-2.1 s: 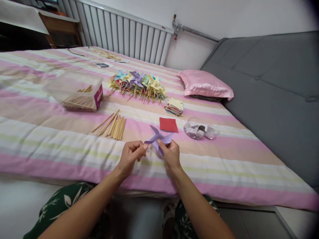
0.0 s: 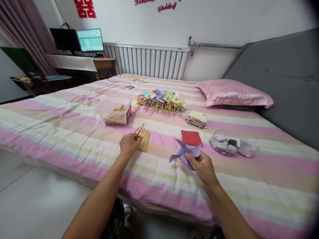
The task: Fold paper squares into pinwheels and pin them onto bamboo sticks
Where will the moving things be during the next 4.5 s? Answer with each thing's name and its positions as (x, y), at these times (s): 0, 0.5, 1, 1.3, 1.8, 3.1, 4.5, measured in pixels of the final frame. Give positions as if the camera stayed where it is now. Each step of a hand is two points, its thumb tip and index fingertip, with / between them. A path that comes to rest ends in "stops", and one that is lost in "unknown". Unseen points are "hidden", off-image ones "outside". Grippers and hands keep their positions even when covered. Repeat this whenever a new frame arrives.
purple paper pinwheel: (184, 153) (185, 153) (185, 154) (184, 154) (185, 160) (182, 160) (182, 160)
thin bamboo stick: hidden hidden hidden (150, 135) (171, 147) (176, 153) (176, 154)
left hand: (141, 137)/(139, 138) (150, 142)/(146, 143) (146, 142)/(145, 143) (146, 139)/(146, 141) (162, 149)/(163, 153) (164, 153)/(163, 158) (164, 154)/(163, 159)
right hand: (185, 153)/(186, 151) (187, 154)/(186, 151) (186, 155)/(185, 153) (186, 155)/(185, 154) (186, 158)/(186, 158) (190, 159)/(189, 158) (190, 160)/(189, 158)

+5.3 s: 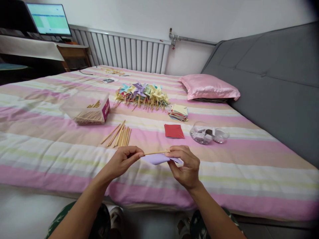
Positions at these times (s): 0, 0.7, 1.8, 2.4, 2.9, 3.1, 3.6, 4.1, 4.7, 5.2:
purple paper pinwheel: (160, 159) (161, 159) (170, 148) (171, 147) (160, 135) (162, 135) (167, 138) (168, 139) (171, 139) (172, 140)
thin bamboo stick: (156, 152) (156, 153) (156, 154) (158, 155) (154, 154) (156, 156) (162, 161) (164, 160) stops
left hand: (143, 154)/(143, 159) (144, 154)/(144, 161) (151, 157)/(154, 160) (154, 160)/(156, 165) (156, 154)/(157, 159) (158, 156)/(159, 160) (166, 162)/(165, 167) (168, 163)/(167, 167) stops
right hand: (169, 158)/(167, 156) (169, 157)/(167, 156) (170, 150)/(173, 140) (170, 148)/(171, 147) (171, 149)/(172, 145) (165, 151)/(167, 146) (165, 151)/(166, 147) (168, 150)/(168, 148) (169, 148)/(166, 150) (167, 149)/(166, 149)

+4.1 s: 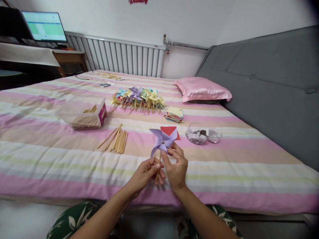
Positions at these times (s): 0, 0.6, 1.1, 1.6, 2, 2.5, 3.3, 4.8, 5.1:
purple paper pinwheel: (163, 141) (165, 141) (166, 142) (167, 142) (160, 139) (154, 142) (158, 145) (159, 140) (160, 136)
thin bamboo stick: (159, 162) (162, 160) (162, 162) (163, 163) (156, 156) (142, 151) (146, 153) (146, 150) (149, 148)
left hand: (163, 164)/(162, 168) (164, 164)/(164, 168) (164, 165)/(163, 169) (165, 166)/(164, 170) (159, 160)/(160, 163) (140, 152)/(142, 158) (142, 153)/(145, 159) (143, 154)/(147, 157) (147, 153)/(151, 154)
right hand: (163, 152)/(163, 150) (164, 150)/(161, 152) (162, 151)/(162, 151) (162, 151)/(163, 153) (163, 151)/(165, 150) (165, 150)/(166, 144) (159, 153)/(160, 150) (170, 148)/(172, 147) (164, 150)/(168, 150)

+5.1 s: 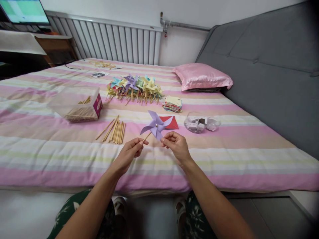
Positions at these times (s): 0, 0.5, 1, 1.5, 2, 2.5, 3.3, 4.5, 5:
purple paper pinwheel: (157, 125) (157, 124) (161, 130) (158, 128) (159, 131) (158, 131) (157, 138) (137, 126) (140, 123)
thin bamboo stick: (146, 137) (151, 141) (160, 149) (154, 145) (149, 142) (148, 142) (147, 141) (140, 143) (143, 143)
left hand: (144, 143)/(148, 144) (153, 146)/(154, 146) (164, 154)/(162, 155) (157, 150)/(158, 150) (146, 147)/(149, 147) (145, 146)/(148, 147) (140, 147)/(143, 143) (142, 148)/(147, 152) (130, 143)/(132, 137)
right hand: (161, 139)/(165, 139) (159, 140)/(161, 135) (160, 139)/(161, 137) (166, 137)/(167, 135) (165, 138)/(165, 135) (163, 137)/(168, 131) (165, 137)/(165, 134) (143, 153)/(141, 148) (142, 155)/(143, 155)

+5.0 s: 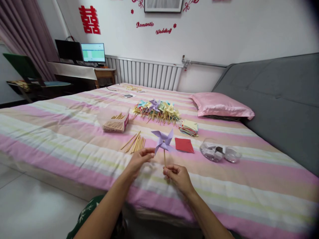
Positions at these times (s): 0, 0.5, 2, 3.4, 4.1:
purple paper pinwheel: (163, 140) (153, 149) (158, 146) (174, 143) (164, 102)
thin bamboo stick: (164, 158) (158, 166) (161, 163) (171, 158) (164, 115)
left hand: (155, 155)/(156, 151) (143, 144)/(142, 140) (141, 145)/(140, 142) (149, 153)/(148, 146) (153, 161)/(157, 157)
right hand: (163, 169)/(163, 170) (160, 176)/(160, 178) (161, 173)/(161, 175) (166, 166)/(166, 167) (162, 119)/(163, 121)

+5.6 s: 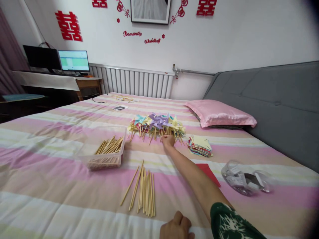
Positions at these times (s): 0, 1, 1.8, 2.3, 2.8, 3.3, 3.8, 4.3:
left hand: (187, 236)/(191, 227) (191, 227)/(193, 227) (196, 235)/(195, 234) stops
right hand: (162, 136)/(164, 136) (192, 143)/(191, 141) (217, 184)/(211, 174) (211, 184)/(205, 173) (212, 185)/(205, 174) (213, 184)/(207, 176) (214, 187)/(204, 173) (216, 182)/(208, 176)

